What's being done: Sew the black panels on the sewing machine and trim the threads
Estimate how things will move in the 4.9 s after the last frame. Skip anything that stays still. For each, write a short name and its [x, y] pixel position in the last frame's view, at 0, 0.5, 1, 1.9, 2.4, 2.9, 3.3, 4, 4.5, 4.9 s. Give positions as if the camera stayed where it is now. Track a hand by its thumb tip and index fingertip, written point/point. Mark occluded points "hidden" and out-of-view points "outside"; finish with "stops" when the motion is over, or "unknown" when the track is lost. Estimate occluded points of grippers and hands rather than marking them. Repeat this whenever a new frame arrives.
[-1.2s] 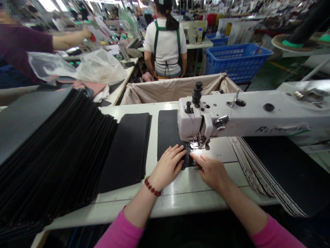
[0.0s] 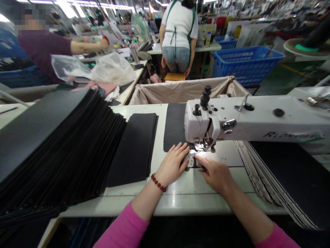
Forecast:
black panel with beige back: [176, 127] [176, 126] [176, 126] [176, 155] [175, 174] [178, 243] outside outside outside outside
thread snips: [203, 169] [203, 170] [203, 169] [213, 187] [246, 237] [220, 193] [221, 222] [213, 228] [228, 247] outside
left hand: [188, 160]/[191, 148] [188, 160]/[191, 147] [188, 160]/[191, 147] [192, 202]/[189, 180] [180, 226]/[195, 207] outside [191, 222]/[187, 211] [194, 236]/[196, 233] outside outside
right hand: [205, 168]/[195, 156] [204, 168]/[195, 156] [204, 167]/[195, 156] [221, 192]/[209, 179] [238, 235]/[232, 235] [203, 196]/[215, 200] [199, 226]/[201, 225] [212, 239]/[210, 230] outside/[227, 247] outside

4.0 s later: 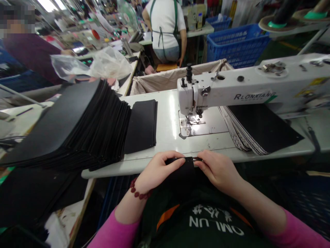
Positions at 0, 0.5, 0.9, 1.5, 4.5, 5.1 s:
black panel with beige back: [181, 174] [181, 173] [176, 174] [176, 175] [144, 165] [146, 166]
thread snips: [198, 159] [205, 163] [202, 176] [205, 172] [169, 192] [194, 177]
left hand: [185, 160]/[187, 162] [177, 169]/[184, 168] [178, 179]/[186, 178] [179, 181]/[187, 180] [159, 150]/[163, 152] [162, 157]/[166, 162]
right hand: [196, 162]/[197, 163] [207, 164]/[205, 165] [201, 182]/[201, 180] [206, 175]/[206, 175] [161, 199]/[148, 188] [184, 179]/[175, 171]

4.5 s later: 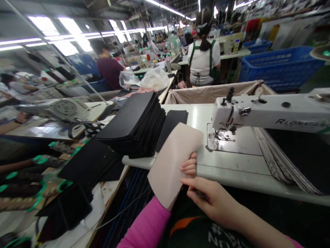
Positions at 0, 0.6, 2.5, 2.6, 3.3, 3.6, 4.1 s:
black panel with beige back: [174, 164] [178, 166] [186, 179] [188, 166] [193, 184] [199, 180] [202, 181]
thread snips: [200, 194] [223, 188] [210, 157] [210, 157] [212, 160] [214, 162] [213, 166]
left hand: [189, 154]/[192, 157] [192, 161]/[196, 167] unknown
right hand: [192, 197]/[181, 183] [212, 187]/[204, 177] [200, 162]/[198, 164] [201, 162]/[198, 164] [198, 162]/[199, 163] [201, 168]/[201, 172] [203, 174]/[205, 175]

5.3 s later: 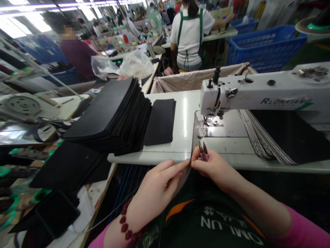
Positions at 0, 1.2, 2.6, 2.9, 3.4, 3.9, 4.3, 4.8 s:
black panel with beige back: [191, 164] [191, 165] [181, 180] [177, 180] [174, 176] [177, 165] [178, 159] [174, 151]
thread snips: [203, 152] [203, 155] [203, 158] [197, 153] [193, 145] [197, 145] [206, 150] [225, 174]
left hand: [178, 174]/[190, 161] [177, 176]/[189, 162] [180, 171]/[182, 163] [176, 168]/[179, 162] [163, 164]/[170, 156] [140, 157]/[154, 153] [164, 147]/[165, 138] [162, 137]/[160, 129]
right hand: [192, 164]/[196, 164] [191, 165]/[194, 166] [190, 161]/[186, 152] [186, 154]/[184, 158] [182, 145]/[186, 153] [183, 145]/[184, 149] [193, 155]/[193, 144] [211, 174]/[217, 182]

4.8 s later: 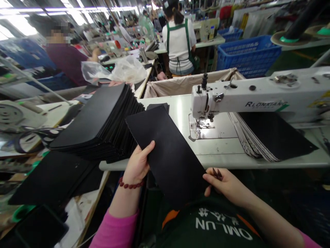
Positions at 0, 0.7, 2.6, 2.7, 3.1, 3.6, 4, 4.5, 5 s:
black panel with beige back: [168, 155] [162, 153] [154, 123] stops
black panel with beige back: [276, 134] [276, 134] [276, 134] [272, 134] [267, 147] [182, 170] [185, 160] [190, 160] [190, 157]
thread snips: [217, 175] [215, 178] hidden hidden [285, 202] [225, 157] [205, 142] stops
left hand: [156, 142]/[153, 134] [143, 144]/[138, 131] unknown
right hand: [204, 175]/[210, 183] [203, 181]/[205, 187] [258, 155]/[259, 138] [277, 162]/[273, 146] [269, 184]/[257, 170] [219, 159]/[212, 149] [208, 142]/[201, 135] [205, 139]/[199, 132] [204, 139]/[199, 131]

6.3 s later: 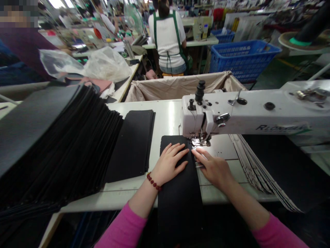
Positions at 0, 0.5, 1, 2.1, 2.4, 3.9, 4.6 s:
black panel with beige back: [180, 183] [180, 171] [179, 153] [173, 130] [173, 123] [172, 122] [173, 163]
thread snips: [200, 165] [200, 165] [200, 165] [201, 165] [201, 165] [200, 162] [210, 195]
left hand: [186, 162]/[190, 150] [185, 161]/[190, 151] [184, 161]/[190, 152] [182, 158]/[188, 150] [183, 156]/[187, 145] [183, 155]/[184, 140] [181, 207]/[190, 203]
right hand: [200, 162]/[193, 151] [200, 162]/[193, 151] [200, 162]/[194, 151] [202, 164]/[194, 151] [202, 163]/[194, 151] [204, 163]/[195, 151] [199, 192]/[200, 199]

